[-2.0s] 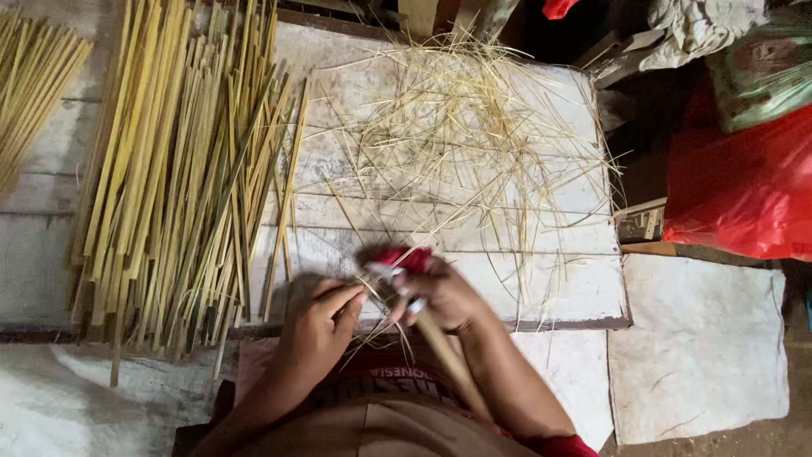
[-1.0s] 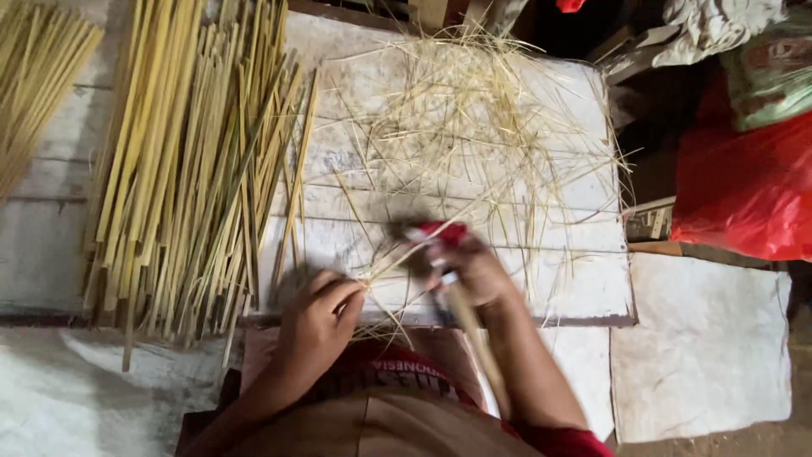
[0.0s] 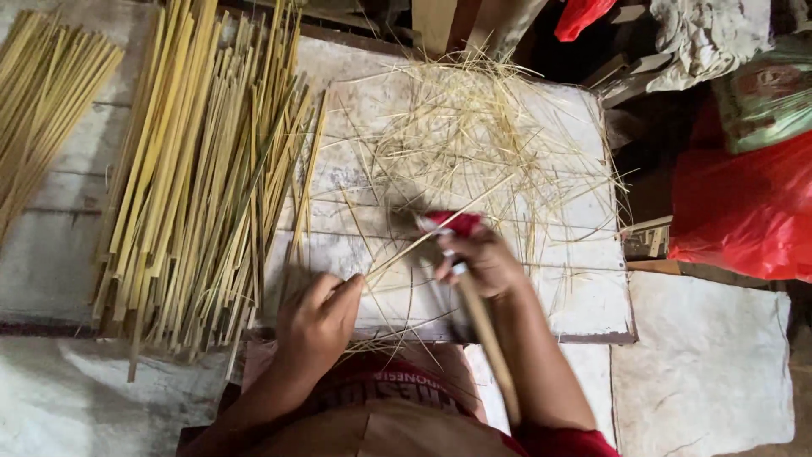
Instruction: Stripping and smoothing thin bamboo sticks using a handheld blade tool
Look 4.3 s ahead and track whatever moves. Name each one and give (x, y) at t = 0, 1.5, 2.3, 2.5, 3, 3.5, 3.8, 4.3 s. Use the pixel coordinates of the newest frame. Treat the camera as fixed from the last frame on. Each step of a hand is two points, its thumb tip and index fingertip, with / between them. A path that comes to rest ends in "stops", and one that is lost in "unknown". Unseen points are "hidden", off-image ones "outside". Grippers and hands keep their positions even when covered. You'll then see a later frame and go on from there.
wooden-handled knife: (477, 311) (503, 328) (529, 342) (523, 340) (511, 327) (476, 338) (498, 327) (501, 326)
thin bamboo stick: (434, 230) (415, 214) (404, 102) (350, 101) (445, 255) (442, 249) (446, 245) (435, 256)
left hand: (357, 289)/(361, 285) (389, 216)/(404, 216) (397, 63)/(400, 53) (363, 104)/(369, 100) (322, 296)/(331, 271) (386, 297)/(386, 292) (384, 296)/(386, 291) (380, 301)/(386, 294)
right hand: (440, 242)/(433, 229) (495, 246)/(483, 222) (531, 266)/(518, 252) (525, 266)/(513, 245) (503, 243)/(490, 234) (444, 260)/(438, 261) (470, 245)/(461, 233) (474, 237)/(471, 250)

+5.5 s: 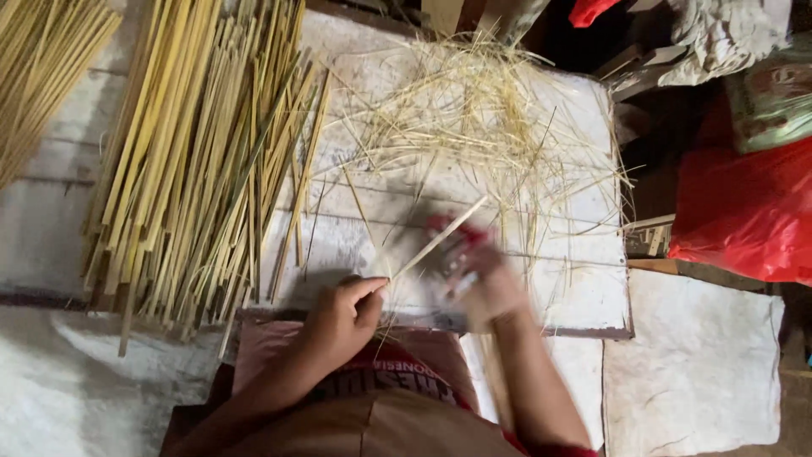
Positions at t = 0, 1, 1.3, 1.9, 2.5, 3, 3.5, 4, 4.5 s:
wooden-handled knife: (482, 328) (527, 301) (493, 308) (527, 293) (479, 319) (512, 312) (487, 321) (478, 328) (451, 325)
left hand: (381, 292)/(389, 285) (366, 299)/(378, 291) (378, 301)/(388, 296) (374, 301)/(379, 298) (383, 290)/(384, 287) (378, 289)/(383, 288) (374, 290)/(378, 286) (380, 284)/(382, 281) (373, 273)/(371, 274)
right hand: (452, 251)/(438, 225) (510, 237)/(497, 182) (456, 218)/(447, 220) (516, 206)/(501, 183) (447, 244)/(437, 236) (494, 226)/(482, 212) (459, 250)/(450, 236) (447, 264)/(436, 253) (425, 264)/(418, 251)

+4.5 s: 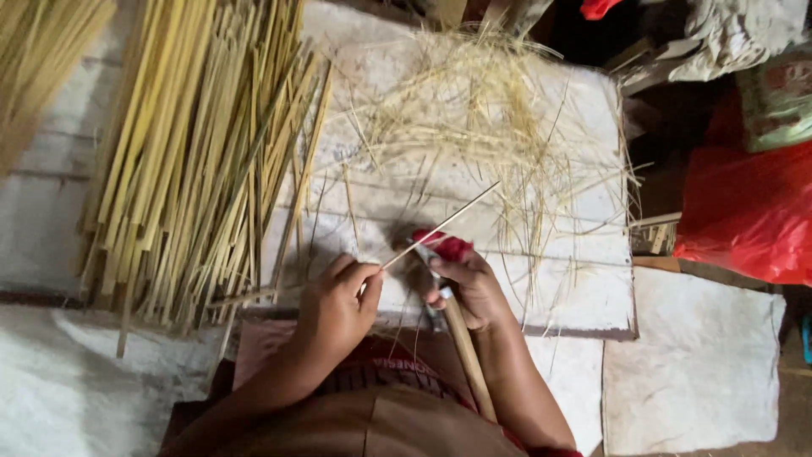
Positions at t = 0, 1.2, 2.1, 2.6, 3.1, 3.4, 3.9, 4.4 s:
wooden-handled knife: (458, 328) (455, 333) (447, 333) (475, 323) (438, 333) (546, 295) (491, 314) (458, 325)
thin bamboo stick: (435, 230) (409, 257) (414, 259) (418, 254) (436, 231) (450, 243) (423, 242) (416, 244)
left hand: (379, 273)/(378, 274) (379, 285)/(383, 280) (387, 283)/(387, 281) (387, 278)/(386, 275) (373, 286)/(375, 288) (360, 292)/(367, 294) (368, 275)/(365, 275) (371, 270)/(371, 268)
right hand: (432, 264)/(424, 252) (420, 265)/(413, 265) (412, 271)/(408, 272) (448, 247)/(440, 231) (400, 272)/(400, 274) (547, 198)/(541, 186) (460, 240)/(455, 231) (422, 256)/(413, 247)

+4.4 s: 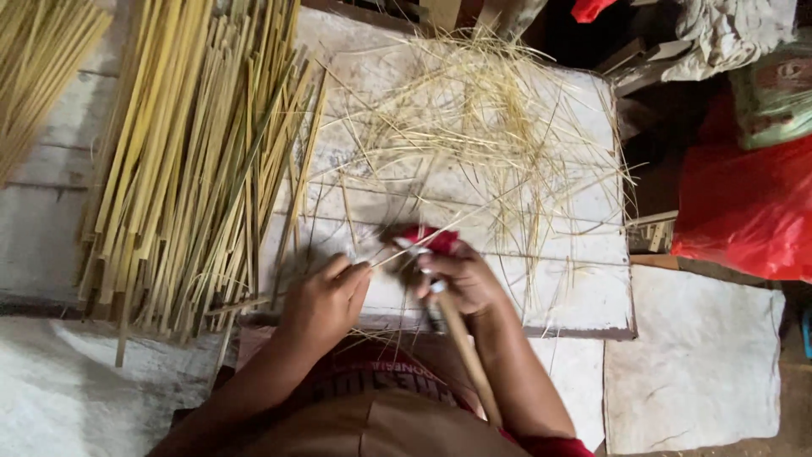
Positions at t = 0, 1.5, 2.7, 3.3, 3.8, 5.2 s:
wooden-handled knife: (455, 328) (492, 310) (295, 246) (516, 270) (585, 320) (543, 343)
thin bamboo stick: (412, 248) (394, 259) outside hidden hidden hidden
pile of bamboo shavings: (476, 114) (476, 114) (476, 114) (476, 114) (465, 107) (460, 39)
left hand: (368, 274)/(368, 273) (354, 288)/(356, 287) (31, 105)/outside (392, 320)/(380, 260) (494, 187)/(478, 133) (294, 212)/(289, 214)
right hand: (418, 260)/(410, 251) (463, 225)/(459, 216) (201, 171)/(175, 143) (513, 182)/(507, 152) (600, 248)/(595, 221) (545, 271)/(540, 239)

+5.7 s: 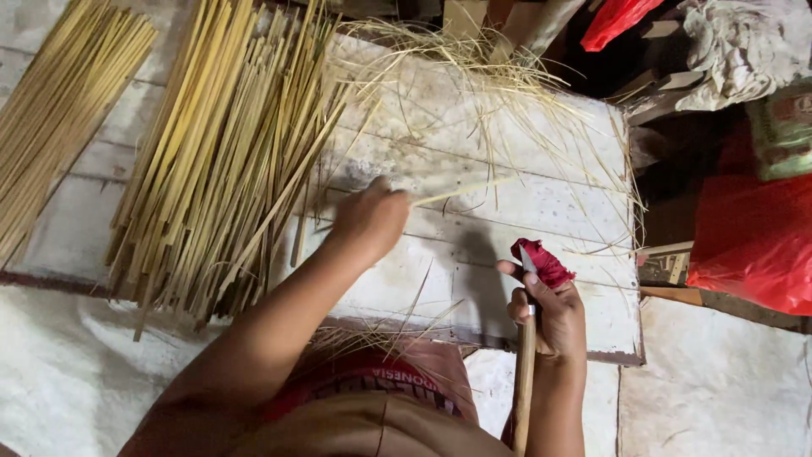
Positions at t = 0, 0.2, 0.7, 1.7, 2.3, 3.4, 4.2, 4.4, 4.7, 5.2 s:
wooden-handled knife: (525, 349) (532, 355) (515, 347) (524, 325) (527, 316) (506, 313) (547, 284) (442, 340) (551, 291) (500, 302)
thin bamboo stick: hidden hidden hidden (449, 250) (466, 243) (449, 241) (457, 233) (452, 218) (447, 243) (444, 226)
pile of bamboo shavings: (463, 63) (473, 57) (541, 91) stops
left hand: (400, 212)/(400, 216) (397, 119)/(394, 126) (354, 139)/(354, 138) (363, 296)/(366, 293) (383, 293)/(390, 286) (375, 293)/(378, 295) (375, 297)/(386, 285) (380, 287)/(389, 279) (361, 304)/(377, 300) (363, 290)/(372, 279)
right hand: (525, 278)/(522, 250) (533, 283)/(528, 254) (515, 276)/(506, 249) (506, 231)/(495, 217) (502, 227)/(496, 221) (473, 243)/(471, 233) (540, 182)/(532, 162) (406, 278)/(393, 260) (534, 198)/(524, 177) (466, 221)/(452, 208)

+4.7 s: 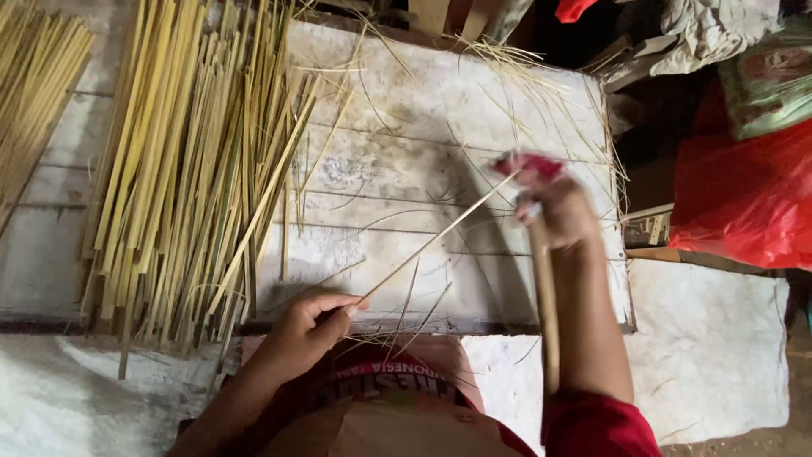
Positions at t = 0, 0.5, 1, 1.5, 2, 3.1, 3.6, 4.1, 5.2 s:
wooden-handled knife: (543, 277) (493, 294) (435, 316) (426, 326) (433, 330) (477, 303) (490, 306) (492, 316) (448, 325)
thin bamboo stick: (435, 239) (430, 222) (424, 214) (412, 224) (437, 209) (405, 241) (404, 248) (241, 132) (416, 225)
left hand: (353, 311)/(368, 305) (354, 297)/(361, 284) (360, 279)/(363, 273) (358, 280)/(365, 262) (363, 289)/(362, 265) (371, 280)/(371, 277) (366, 287)/(372, 287) (301, 194)/(314, 194) (368, 270)/(369, 266)
right hand: (518, 183)/(507, 163) (453, 215)/(437, 202) (395, 260)/(381, 237) (383, 268)/(383, 266) (386, 269)/(370, 256) (444, 216)/(431, 197) (468, 216)/(458, 199) (481, 242)/(468, 220) (405, 248)/(401, 244)

